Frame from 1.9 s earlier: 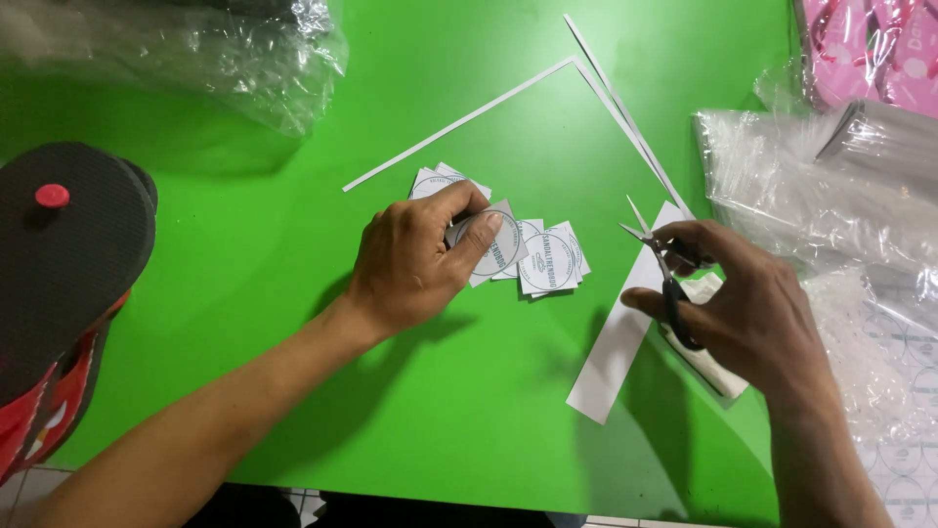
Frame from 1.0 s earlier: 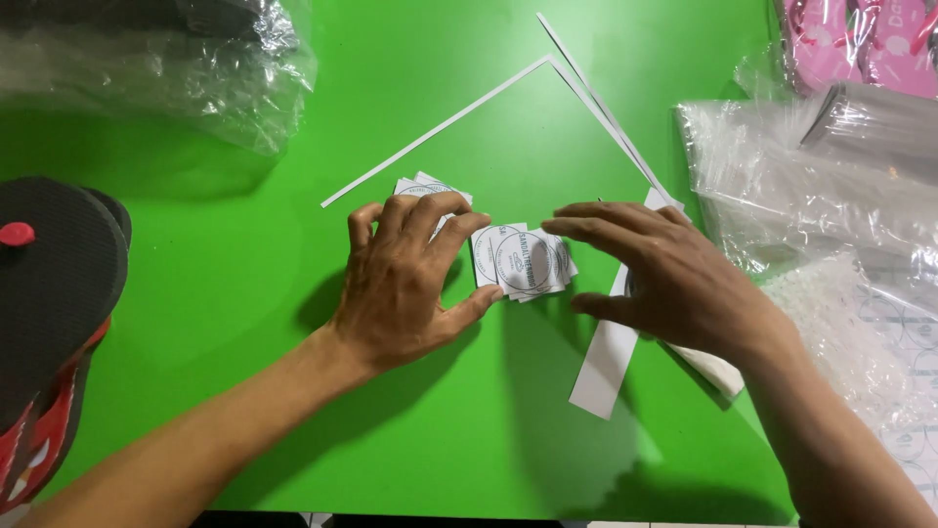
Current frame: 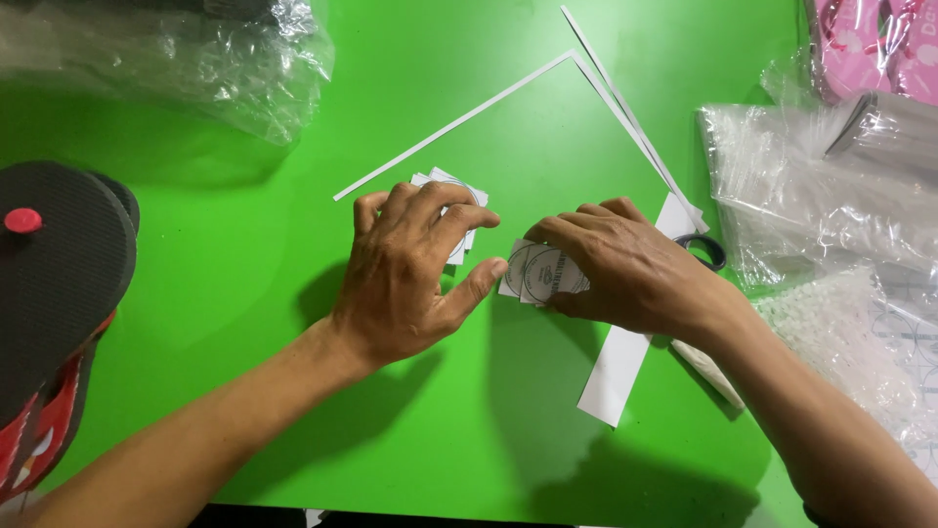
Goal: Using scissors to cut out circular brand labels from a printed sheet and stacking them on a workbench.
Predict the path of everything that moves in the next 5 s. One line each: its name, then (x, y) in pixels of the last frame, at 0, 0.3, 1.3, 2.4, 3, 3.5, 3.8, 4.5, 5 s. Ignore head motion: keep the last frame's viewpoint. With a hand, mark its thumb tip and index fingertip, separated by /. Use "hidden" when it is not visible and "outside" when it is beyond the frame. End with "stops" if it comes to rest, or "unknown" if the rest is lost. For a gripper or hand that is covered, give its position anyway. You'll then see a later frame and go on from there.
stack of printed square labels: (542, 273) (533, 262) (518, 269) (426, 226) (448, 246) (468, 214) (455, 222) (463, 211) (393, 233)
small pile of printed square labels: (451, 205) (451, 205) (451, 205) (451, 205) (433, 287) (413, 225) (414, 229) (381, 215) (351, 232)
left hand: (502, 263)/(489, 222) (513, 282)/(503, 228) (499, 300)/(500, 256) (385, 176)/(377, 171) (431, 260)/(426, 166) (451, 236)/(437, 219) (448, 251)/(442, 217) (401, 233)/(407, 188) (341, 191)/(362, 178)
right hand: (545, 309)/(529, 245) (547, 267)/(534, 248) (516, 281)/(502, 271) (421, 268)/(420, 145) (449, 265)/(416, 208) (476, 226)/(485, 185) (474, 238)/(462, 196) (487, 207)/(479, 182) (394, 271)/(383, 178)

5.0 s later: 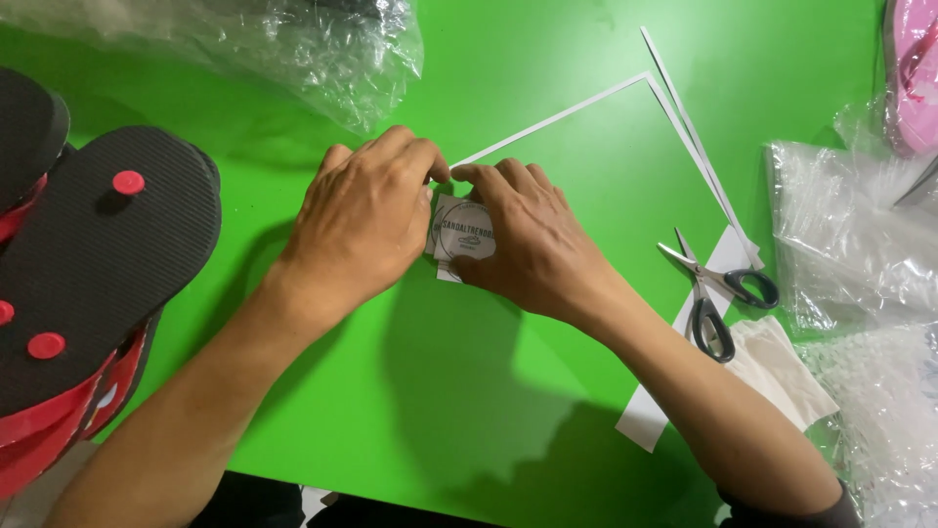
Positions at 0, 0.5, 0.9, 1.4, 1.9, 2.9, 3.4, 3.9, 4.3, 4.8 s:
stack of printed square labels: (466, 235) (467, 253) (472, 264) (566, 247) (559, 243) (595, 253) (716, 213) (718, 218) (730, 221) (730, 221)
thin white paper strips: (648, 75) (648, 75) (648, 75) (648, 75) (648, 75) (648, 75) (648, 75) (642, 97) (677, 147) (689, 169)
left hand: (417, 187)/(437, 177) (436, 188)/(445, 179) (447, 194)/(456, 193) (508, 210)/(520, 211) (528, 242)/(536, 223) (547, 271)/(556, 248) (523, 170)/(529, 138) (537, 180)/(541, 142) (667, 128)/(723, 103) (680, 95)/(674, 112)
right hand: (454, 271)/(456, 179) (460, 290)/(464, 227) (473, 295)/(475, 237) (583, 255)/(560, 218) (588, 261)/(550, 223) (581, 277)/(582, 229) (719, 213)/(713, 177) (715, 220)/(711, 187) (757, 212)/(770, 174) (720, 274)/(742, 225)

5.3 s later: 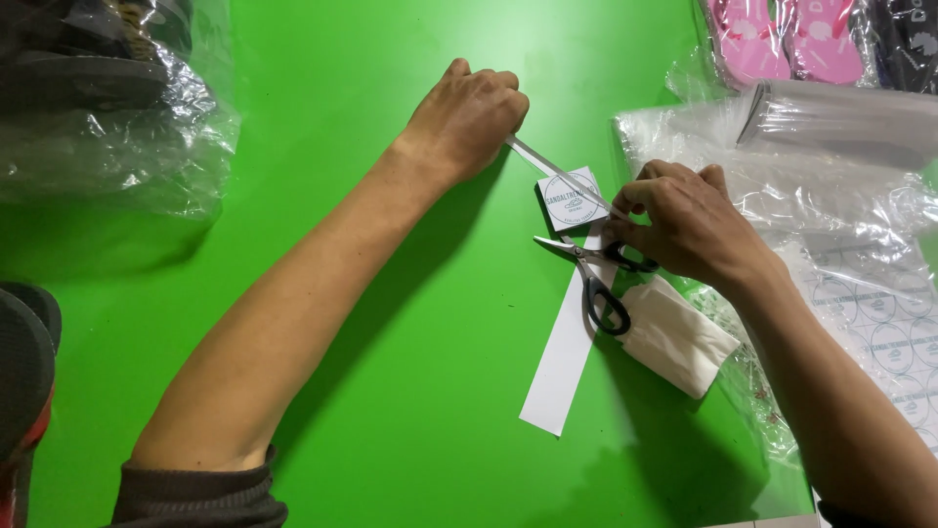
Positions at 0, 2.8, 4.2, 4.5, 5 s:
thin white paper strips: (550, 167) (647, 50) (597, 218) (602, 187) (621, 351)
wide white paper strip: (567, 340) (785, 205) (611, 222) (602, 189) (640, 372)
left hand: (486, 108)/(499, 130) (594, 93)/(637, 92) (647, 205)/(647, 199) (622, 213)/(642, 179) (608, 277)/(592, 219)
right hand: (604, 235)/(625, 228) outside/(937, 226) (649, 266)/(631, 270) (620, 298)/(553, 255) (643, 380)/(612, 353)

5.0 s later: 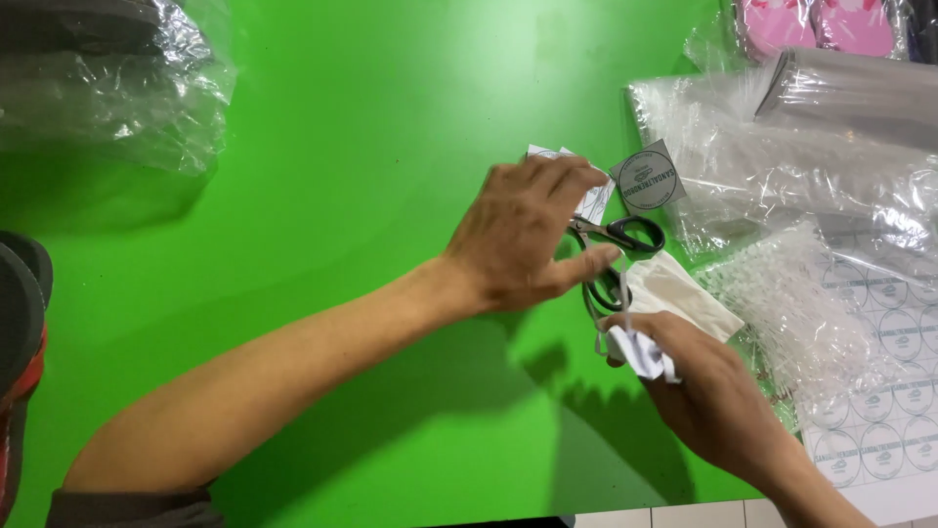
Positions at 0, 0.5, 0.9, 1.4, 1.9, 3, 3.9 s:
stack of printed square labels: (583, 188) (570, 184) (586, 190) (580, 190) (569, 175) stops
single printed square label: (646, 179) (646, 179) (652, 162) (577, 189) (568, 175) stops
thin white paper strips: (623, 330) (576, 394) (576, 394) (576, 394) (576, 394) (599, 429) (765, 443)
wide white paper strip: (642, 352) (636, 406) (636, 406) (636, 406) (636, 406) (626, 414) (779, 460)
left hand: (613, 254)/(600, 193) (546, 179)/(522, 147) (545, 181)/(560, 163) (524, 198)/(547, 157) (529, 193)/(543, 148) (555, 392)/(544, 398) (638, 383)/(653, 362)
right hand: (644, 362)/(613, 333) (706, 448)/(677, 339) (679, 178)/(701, 121) (621, 206)/(627, 179) (590, 220)/(593, 151) (617, 418)/(593, 412) (741, 427)/(753, 452)

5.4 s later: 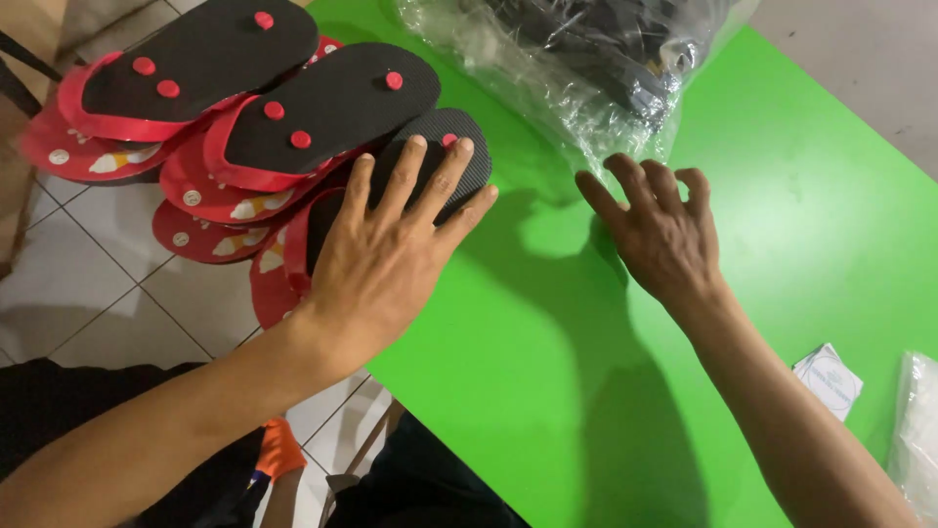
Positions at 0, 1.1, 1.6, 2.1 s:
clear plastic bag of dark sandals: (586, 59) (563, 57) (546, 52) (538, 51)
left hand: (414, 232)/(492, 186) outside/(493, 17) unknown
right hand: (630, 197)/(591, 175) (729, 85)/(732, 67) (552, 115)/(555, 65) (534, 118)/(537, 59)

